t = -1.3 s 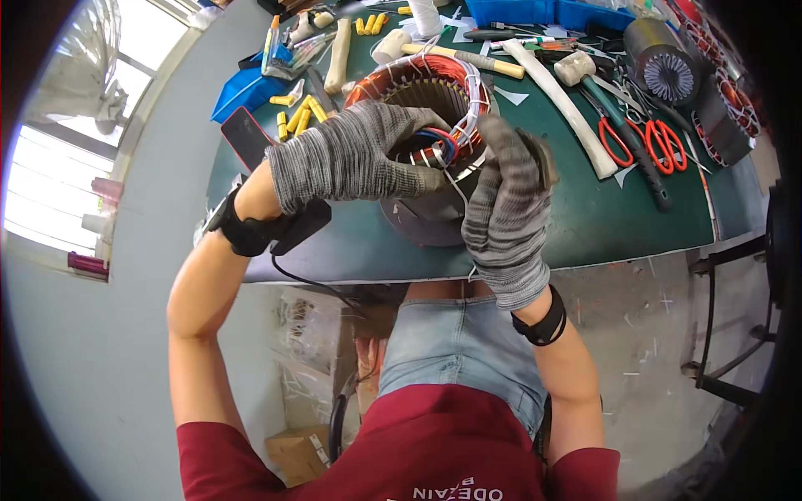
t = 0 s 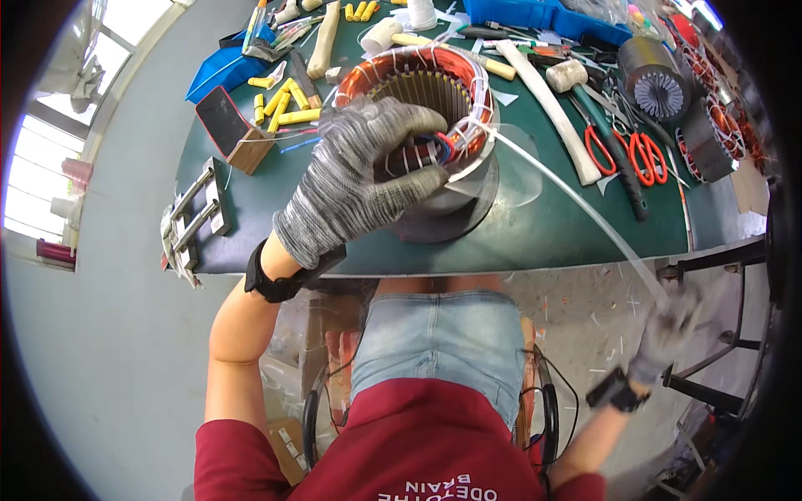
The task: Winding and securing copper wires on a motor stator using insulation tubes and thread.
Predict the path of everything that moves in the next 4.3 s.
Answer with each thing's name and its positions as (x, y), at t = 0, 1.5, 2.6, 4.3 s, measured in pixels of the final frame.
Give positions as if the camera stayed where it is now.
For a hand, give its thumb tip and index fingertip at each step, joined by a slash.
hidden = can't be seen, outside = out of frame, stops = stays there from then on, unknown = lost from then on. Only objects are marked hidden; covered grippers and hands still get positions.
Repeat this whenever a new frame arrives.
motor stator with copper windings: (420, 125) (409, 121) (445, 164) (456, 177)
white binding thread: (570, 194) (470, 235) (481, 263) (556, 241)
left hand: (435, 175)/(434, 125) (465, 176)/(455, 139) (465, 137)/(462, 120) (450, 146)/(431, 133)
right hand: (691, 319)/(693, 292) (513, 130)/(473, 126) (573, 184)/(557, 172) (673, 370)/(678, 360)

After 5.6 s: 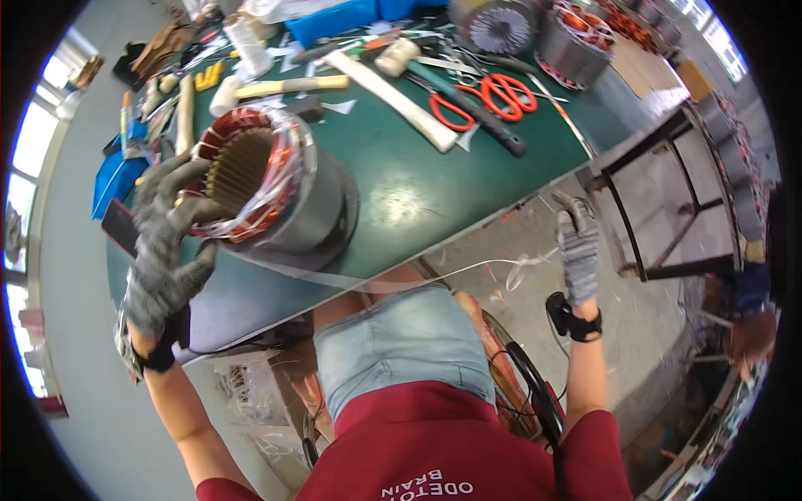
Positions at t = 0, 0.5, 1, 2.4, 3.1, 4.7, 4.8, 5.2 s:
motor stator with copper windings: (266, 182) (257, 184) (241, 180) (241, 174) (242, 169) (242, 180) (242, 180) (250, 176)
white binding thread: (445, 274) (343, 276) stops
left hand: (200, 247)/(216, 212) (255, 235)/(246, 194) (291, 217)/(279, 200) (314, 254)/(292, 225) (310, 256)/(295, 228) (291, 287)/(269, 274) (259, 267)/(240, 253) (256, 255)/(239, 235)
right hand: (563, 215)/(557, 199) (549, 171)/(563, 151) (284, 174)/(282, 173) (338, 57)/(331, 55) outside (334, 214)/(321, 202) (330, 154)/(312, 149) (287, 171)/(271, 161)

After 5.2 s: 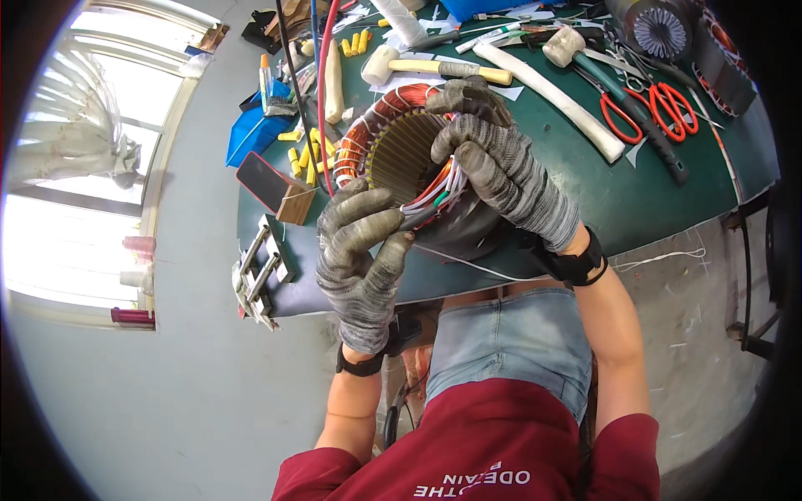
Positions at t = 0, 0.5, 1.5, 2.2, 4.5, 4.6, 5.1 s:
motor stator with copper windings: (416, 160) (422, 161) (424, 163) (448, 174) (401, 186) (396, 189) (402, 187)
white binding thread: (495, 273) (495, 273) (495, 273) (539, 263) (472, 279) (467, 263) (579, 163)
left hand: (410, 239)/(397, 218) (430, 225)/(421, 212) (419, 227)/(418, 205) (427, 200)/(420, 188) (439, 192)/(356, 115) (435, 194)/(377, 128) (444, 209)/(438, 195)
right hand: (456, 160)/(437, 145) (438, 177)/(437, 149) (442, 191)/(447, 159) (708, 260)/(713, 241) (427, 120)/(390, 102) (506, 143)/(466, 112) (693, 243)/(710, 194)

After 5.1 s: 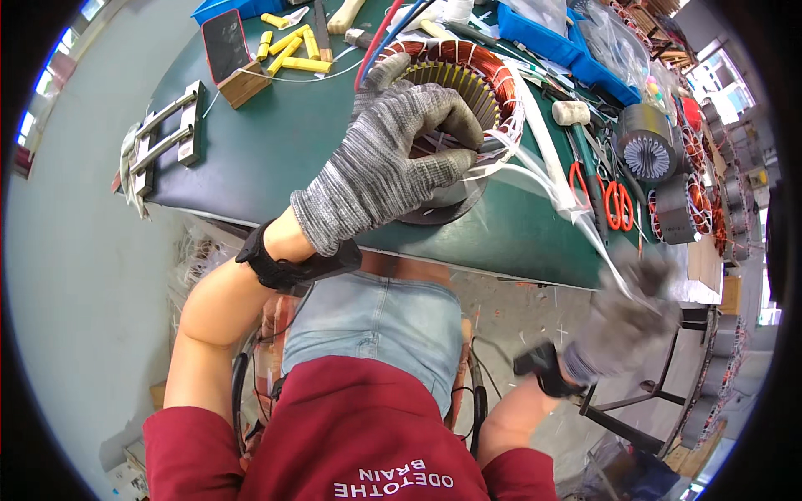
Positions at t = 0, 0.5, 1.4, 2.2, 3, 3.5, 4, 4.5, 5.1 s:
motor stator with copper windings: (449, 119) (438, 113) (429, 107) (441, 107) (451, 122) (434, 115) (457, 120) (451, 118) (440, 111)
white binding thread: (551, 194) (430, 216) (457, 190) (436, 210) (415, 241) (440, 229) (491, 194) (490, 233) (471, 194)
left hand: (461, 162)/(462, 147) (461, 159)/(458, 151) (461, 158)/(449, 150) (422, 194)/(441, 164) (441, 141)/(437, 128) (426, 152)/(445, 119) (449, 146)/(458, 94) (448, 149)/(451, 139) (453, 150)/(452, 140)
right hand: (613, 292)/(638, 267) (512, 240)/(528, 225) (517, 187)/(494, 189) (450, 209)/(420, 216) (524, 292)/(537, 267) (489, 143)/(524, 121) (545, 187)/(559, 162) (569, 342)/(594, 329) (537, 189)/(518, 189)

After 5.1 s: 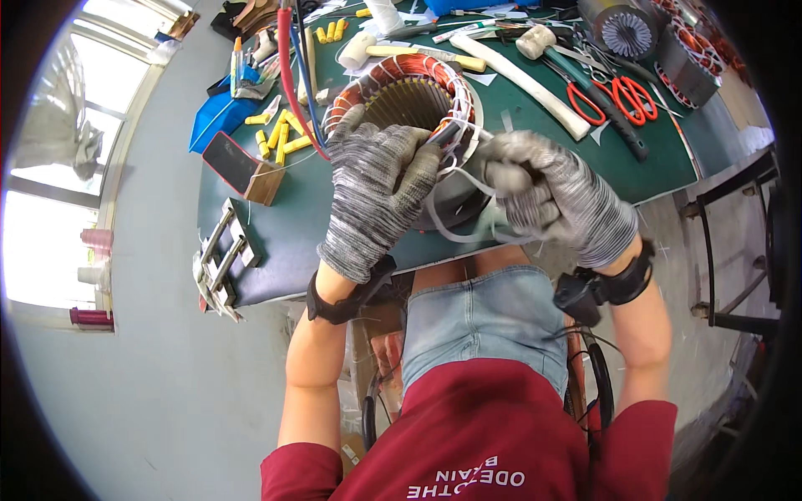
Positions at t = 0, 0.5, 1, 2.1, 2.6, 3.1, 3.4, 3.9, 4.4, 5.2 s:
motor stator with copper windings: (407, 128) (405, 132) (410, 119) (431, 128) (418, 121) (416, 137) (410, 143) (407, 125) (410, 126) (405, 131)
white binding thread: (466, 182) (457, 184) (455, 151) (511, 226) (502, 221) (487, 213) (481, 201) (474, 177) (529, 216) (495, 180)
left hand: (437, 152)/(434, 144) (434, 157)/(429, 152) (429, 165)/(430, 137) (430, 153)/(425, 146) (437, 156)/(431, 144) (428, 152)/(427, 128) (421, 148)/(419, 133) (438, 157)/(429, 148) (440, 159)/(434, 145) (464, 159)/(442, 138)
right hand: (514, 146)/(500, 155) (491, 173)/(469, 124) (468, 171)/(444, 185) (599, 287)/(599, 274) (443, 163)/(441, 113) (385, 119)/(388, 111) (345, 95)/(341, 95) (489, 184)/(497, 115) (573, 298)/(567, 285) (455, 109)/(419, 93)

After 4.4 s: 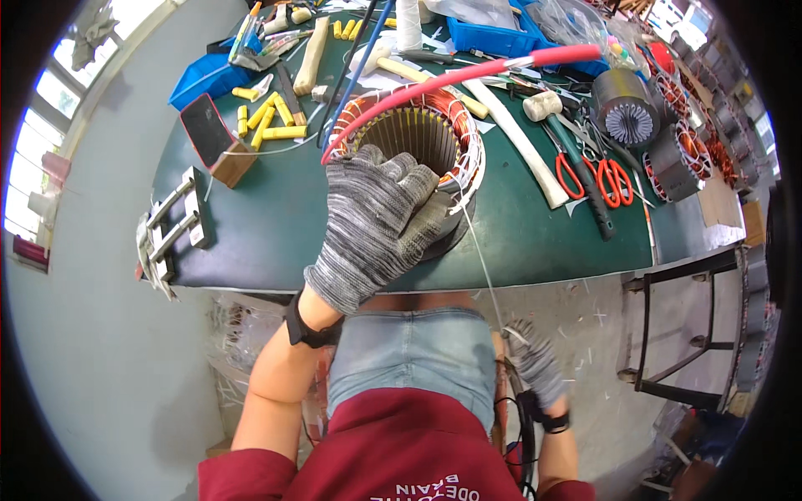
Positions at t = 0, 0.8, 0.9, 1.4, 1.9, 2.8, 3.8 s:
white binding thread: (482, 263) (485, 239) (476, 237) (463, 211) (468, 236) (461, 243) (461, 220)
left hand: (426, 198)/(426, 183) (452, 205)/(437, 179) (451, 203)/(435, 181) (425, 222)/(427, 188) (428, 181)/(420, 176) (425, 196)/(419, 180) (429, 195)/(425, 181)
right hand: (510, 348)/(507, 335) (467, 160)/(436, 131) (494, 179)/(465, 157) (455, 244)/(451, 230) (511, 266)/(512, 254) (458, 152)/(443, 110) (492, 220)/(493, 175)

